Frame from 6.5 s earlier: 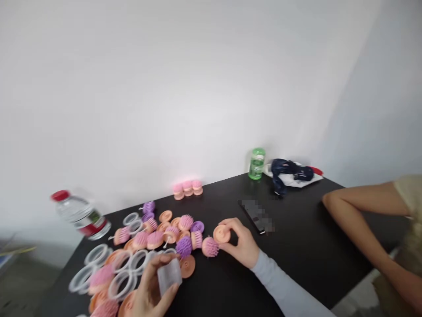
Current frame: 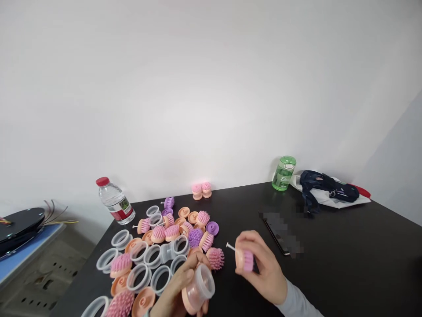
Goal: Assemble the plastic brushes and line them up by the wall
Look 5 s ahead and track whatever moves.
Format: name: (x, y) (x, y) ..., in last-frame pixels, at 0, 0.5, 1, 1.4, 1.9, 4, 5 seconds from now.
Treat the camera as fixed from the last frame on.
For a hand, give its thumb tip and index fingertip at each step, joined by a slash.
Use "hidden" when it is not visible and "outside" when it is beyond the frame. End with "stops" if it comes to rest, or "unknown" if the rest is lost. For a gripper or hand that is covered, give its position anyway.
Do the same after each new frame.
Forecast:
pink bristle brush head: (245, 260) (221, 240) (224, 236) stops
clear plastic brush body: (202, 283) (192, 262) (210, 272) (211, 276) (199, 275) hidden hidden
peach brush cap: (191, 299) (203, 267) (221, 272) (221, 276) (231, 266) (221, 275) hidden
pink bristle brush head: (206, 187) (206, 187) (206, 187) (206, 187) (206, 187) (220, 225) (222, 269)
clear plastic brush body: (206, 192) (206, 192) (206, 192) (206, 192) (206, 192) (211, 233) (209, 276)
peach brush cap: (207, 195) (207, 195) (207, 195) (207, 195) (207, 195) (207, 236) (203, 281)
left hand: (195, 271)/(210, 268) (195, 275)/(191, 242) (218, 291)/(209, 261) (220, 293)/(208, 270) (201, 272)/(199, 270) (212, 287)/(203, 264) (208, 281)/(211, 271)
right hand: (239, 264)/(235, 250) (227, 257)/(223, 233) (223, 302)/(214, 257) (222, 315)/(214, 260) (234, 276)/(231, 267) (214, 233)/(216, 217) (218, 298)/(217, 246)

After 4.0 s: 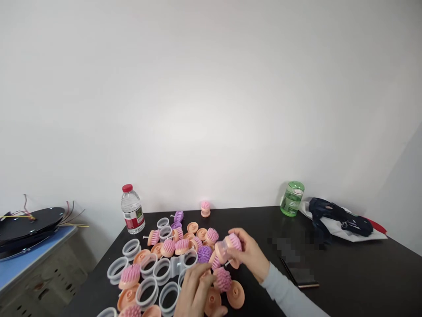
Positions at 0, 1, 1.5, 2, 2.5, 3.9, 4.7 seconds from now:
pink bristle brush head: (233, 243) (236, 289) (238, 294) (240, 296) (244, 311) (247, 276) (247, 276)
clear plastic brush body: (224, 250) (227, 291) (229, 292) (231, 291) (234, 302) (229, 293) (229, 292)
peach brush cap: (218, 254) (218, 298) (220, 301) (221, 302) (221, 316) (235, 298) (236, 300)
left hand: (226, 306)/(217, 281) (221, 302)/(225, 290) (222, 304)/(228, 294) (225, 306)/(229, 297) outside/(228, 314) outside/(229, 292) outside/(227, 289)
right hand: (226, 251)/(228, 234) outside/(231, 263) outside/(229, 268) outside/(229, 277) outside/(235, 296) outside/(229, 283) outside/(230, 287)

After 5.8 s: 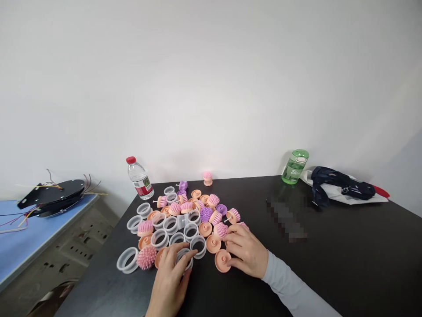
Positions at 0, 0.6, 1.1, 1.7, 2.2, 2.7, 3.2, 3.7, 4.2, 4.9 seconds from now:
clear plastic brush body: (185, 260) (195, 250) hidden hidden hidden hidden hidden hidden hidden hidden
pink bristle brush head: (208, 176) (208, 176) (204, 176) (210, 179) (217, 239) (216, 245) (216, 242) (218, 244) (220, 251) (214, 275)
clear plastic brush body: (208, 180) (208, 180) (204, 181) (206, 184) (206, 244) (205, 248) (205, 245) (207, 248) (208, 254) (176, 243)
peach brush cap: (208, 183) (208, 183) (205, 185) (205, 187) (201, 247) (199, 250) (200, 248) (202, 251) (202, 257) (181, 252)
left hand: (187, 266)/(197, 252) (197, 273)/(201, 262) (209, 241)/(215, 242) (202, 243)/(205, 234) (212, 251)/(208, 242) (207, 252)/(207, 245) (206, 250)/(209, 244) (208, 253)/(210, 246) (209, 260)/(212, 248) (165, 259)/(179, 225)
right hand: (224, 263)/(228, 258) (234, 233)/(233, 207) (202, 183)/(203, 178) (206, 184)/(208, 172) (209, 261)/(211, 232) (209, 263)/(209, 234) (213, 262)/(215, 227) (214, 265)/(215, 225) (213, 267)/(212, 245) (207, 308)/(206, 270)

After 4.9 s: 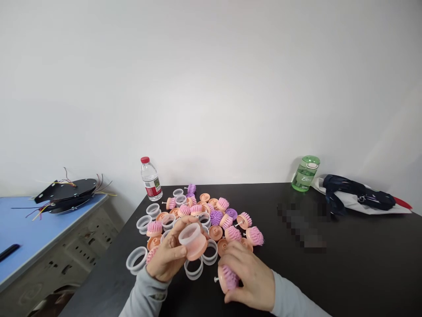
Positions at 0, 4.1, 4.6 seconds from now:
left hand: (183, 251)/(194, 220) (230, 255)/(233, 240) (227, 248)/(229, 241)
right hand: (222, 315)/(220, 272) (246, 268)/(247, 218) (245, 256)/(245, 217)

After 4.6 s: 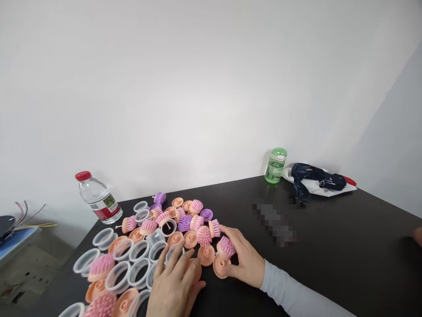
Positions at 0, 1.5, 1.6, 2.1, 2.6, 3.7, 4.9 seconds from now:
pink bristle brush head: (226, 247) (238, 241) (240, 246) (227, 269) (228, 275) (231, 295) (227, 274)
clear plastic brush body: hidden (201, 261) (207, 266) (211, 278) (211, 282) (212, 301) (211, 281)
left hand: (197, 273)/(200, 264) (204, 266)/(204, 240) (209, 273)/(207, 246) (220, 291)/(218, 265) (223, 295)/(218, 268) (224, 308)/(222, 289) (220, 297)/(213, 267)
right hand: (218, 277)/(218, 228) (235, 245)/(233, 229) (238, 256)/(236, 232) (226, 298)/(222, 255) (225, 307)/(221, 261) (231, 315)/(222, 294) (223, 301)/(217, 259)

